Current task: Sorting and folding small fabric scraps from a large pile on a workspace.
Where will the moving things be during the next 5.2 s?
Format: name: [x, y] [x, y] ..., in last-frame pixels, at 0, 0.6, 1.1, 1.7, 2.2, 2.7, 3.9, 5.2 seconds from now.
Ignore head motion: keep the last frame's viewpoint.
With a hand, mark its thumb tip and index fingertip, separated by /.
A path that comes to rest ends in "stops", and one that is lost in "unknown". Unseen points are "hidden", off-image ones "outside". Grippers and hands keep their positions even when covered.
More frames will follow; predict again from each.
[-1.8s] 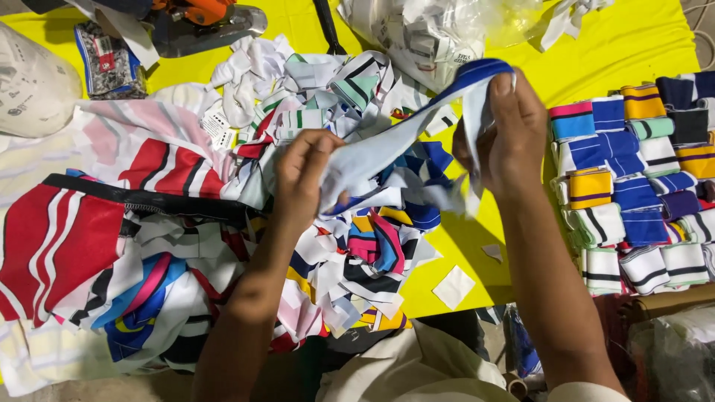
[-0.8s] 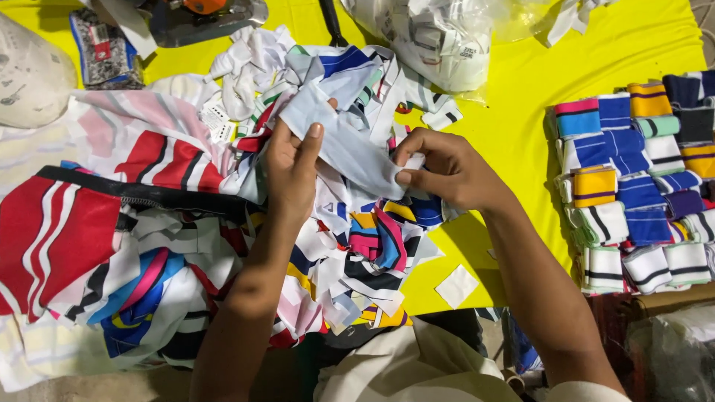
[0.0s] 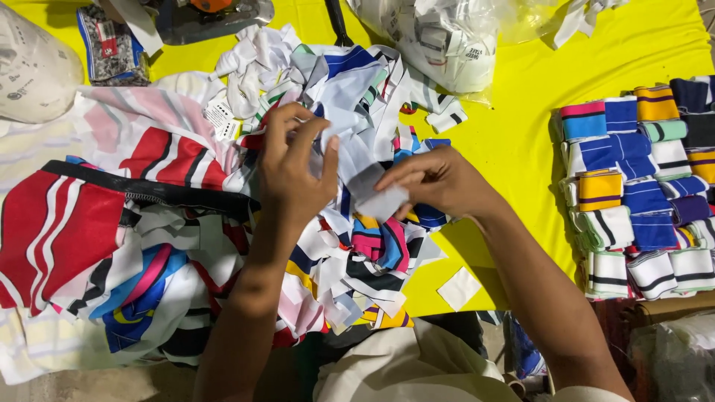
blue fabric strip with white stripes: [371, 188] [365, 155] [375, 146] [376, 156] [381, 169] [378, 163] [376, 148] [377, 159]
left hand: [334, 135]/[328, 124] [370, 163]/[374, 177] [372, 159]/[355, 145] [379, 165]/[379, 162] [377, 170]/[373, 165] [362, 155]/[353, 144] [372, 165]/[376, 147] [380, 172]/[376, 162]
right hand: [395, 196]/[377, 186] [387, 162]/[376, 153] [392, 156]/[391, 119] [389, 156]/[383, 141] [397, 157]/[385, 148] [391, 168]/[381, 128] [389, 162]/[382, 141] [393, 162]/[381, 153]

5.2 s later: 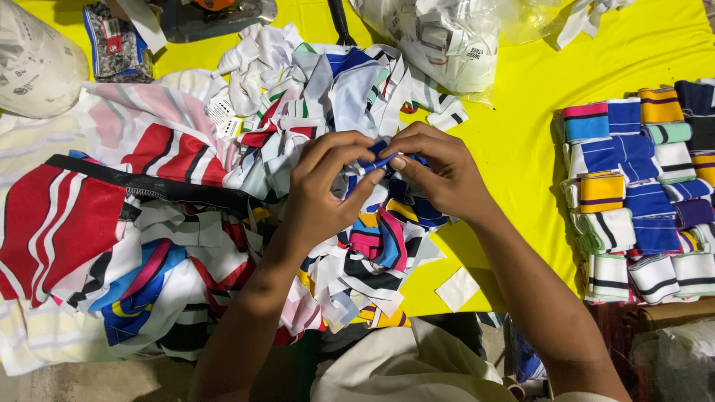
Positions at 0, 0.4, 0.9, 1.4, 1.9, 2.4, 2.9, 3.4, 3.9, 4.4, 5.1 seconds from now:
blue fabric strip with white stripes: [378, 157] [373, 150] [368, 142] [370, 136] [371, 146] [372, 148] [372, 151] [374, 154] [378, 145] [372, 150] [370, 148]
left hand: [380, 170]/[376, 161] [373, 163]/[363, 158] [369, 157]/[362, 138] [364, 157]/[344, 111] [369, 159]/[374, 141] [369, 159]/[375, 151] [365, 163]/[373, 153] [368, 160]/[374, 150] [372, 166]/[366, 122] [374, 164]/[371, 149] [369, 161]/[373, 152]
right hand: [394, 161]/[381, 152] [392, 162]/[380, 128] [396, 151]/[382, 130] [389, 157]/[379, 144] [385, 161]/[376, 145] [387, 158]/[380, 147] [387, 160]/[383, 153] [388, 163]/[379, 147] [395, 151]/[387, 123] [389, 159]/[379, 144] [385, 162]/[376, 145]

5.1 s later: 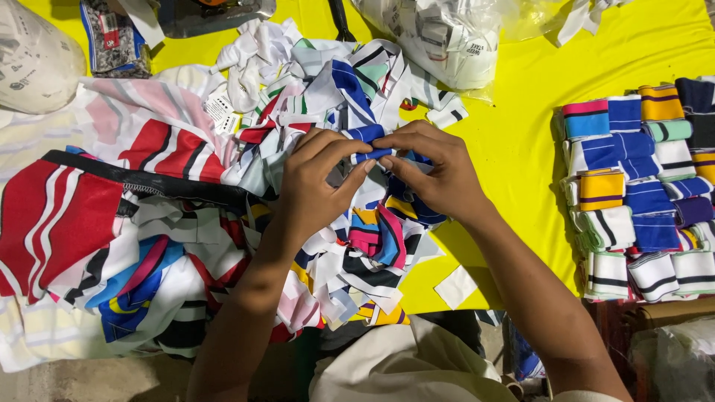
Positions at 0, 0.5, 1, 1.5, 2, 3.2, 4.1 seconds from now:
blue fabric strip with white stripes: [370, 145] [372, 146] [366, 144] [377, 157] [375, 167] [373, 147] [369, 147]
left hand: [369, 158]/[373, 149] [365, 155]/[362, 150] [360, 146]/[353, 139] [373, 162]/[373, 149] [367, 165]/[375, 168] [369, 155]/[371, 144] [360, 152]/[364, 139]
right hand: [385, 159]/[376, 142] [389, 152]/[382, 118] [388, 155]/[379, 111] [393, 154]/[387, 141] [391, 159]/[382, 147] [387, 158]/[383, 140] [377, 155]/[371, 124]

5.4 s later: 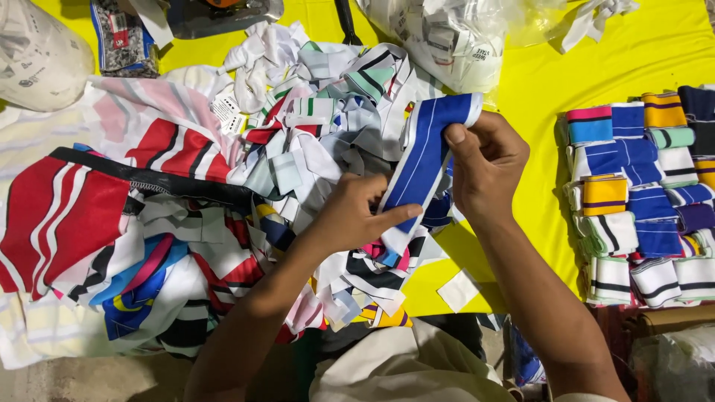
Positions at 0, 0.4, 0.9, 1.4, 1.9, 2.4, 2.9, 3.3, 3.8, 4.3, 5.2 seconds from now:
blue fabric strip with white stripes: [427, 156] [406, 157] [396, 140] [396, 141] [397, 149] [385, 142] [391, 156] [388, 154] [374, 143] [367, 148] [382, 140]
left hand: [420, 212]/[391, 216] [353, 149]/[359, 129] [369, 158]/[374, 133] [385, 161]/[384, 143] [403, 176]/[390, 149] [377, 155]/[377, 145] [382, 163]/[385, 154] [376, 158]/[383, 147] [371, 157]/[366, 140] [360, 152]/[365, 138] [379, 161]/[379, 135]
right hand: [460, 131]/[459, 111] [429, 162]/[429, 145] [410, 141]/[407, 120] [407, 142]/[411, 117] [399, 150]/[407, 141] [402, 151]/[392, 132] [404, 150]/[396, 139] [402, 154]/[393, 137] [397, 151]/[385, 121] [388, 160]/[375, 132] [398, 151]/[393, 130]

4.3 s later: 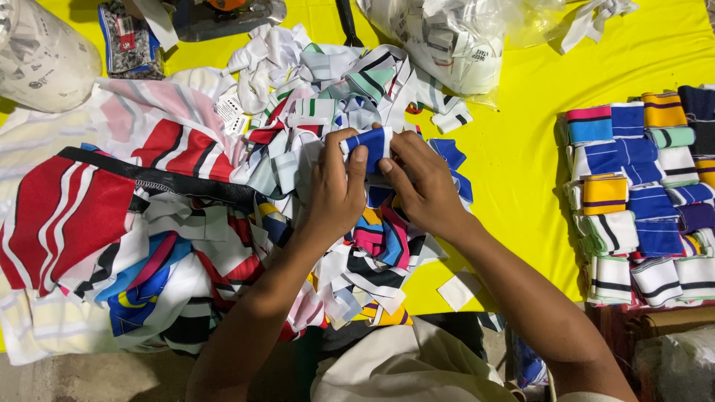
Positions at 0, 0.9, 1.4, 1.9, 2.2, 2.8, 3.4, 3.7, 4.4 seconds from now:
blue fabric strip with white stripes: [366, 148] [380, 140] [380, 158] [388, 145] [383, 136] [383, 138] [381, 156] stops
left hand: [359, 152]/[364, 139] [378, 161]/[377, 135] [373, 154]/[375, 144] [373, 156]/[372, 129] [366, 155]/[370, 141] [373, 156]/[375, 138] [375, 162]/[373, 156] [380, 166]/[378, 159] [376, 157]/[381, 148]
right hand: [387, 160]/[374, 132] [396, 151]/[391, 131] [391, 158]/[392, 130] [401, 146]/[404, 117] [390, 160]/[386, 138] [392, 156]/[385, 130] [392, 160]/[381, 143] [390, 159]/[381, 143] [394, 162]/[388, 141]

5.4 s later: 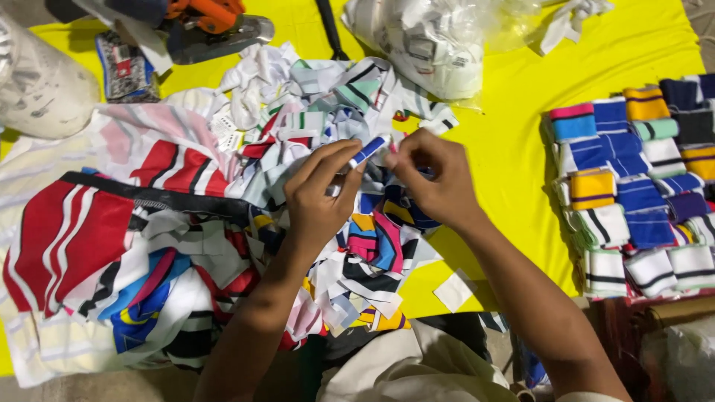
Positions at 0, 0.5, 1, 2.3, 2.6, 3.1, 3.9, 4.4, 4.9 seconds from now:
blue fabric strip with white stripes: [369, 151] [403, 177] [600, 205] outside outside [708, 253] stops
bunch of multicolored fabric scraps: [375, 237] [375, 237] [375, 237] [375, 237] [375, 237] [375, 237] [368, 187] [374, 154] [397, 147]
left hand: [361, 160]/[366, 147] [420, 193]/[421, 160] [597, 194]/[592, 184] outside outside [571, 213]/[574, 207] [365, 134]/[356, 125] [347, 118]/[350, 104] [346, 147]/[358, 132]
right hand: [387, 159]/[394, 155] [423, 181]/[416, 174] [603, 206]/[631, 186] outside outside [603, 239]/[607, 226] [401, 181]/[403, 135] [383, 174]/[364, 153] [467, 93]/[462, 123]

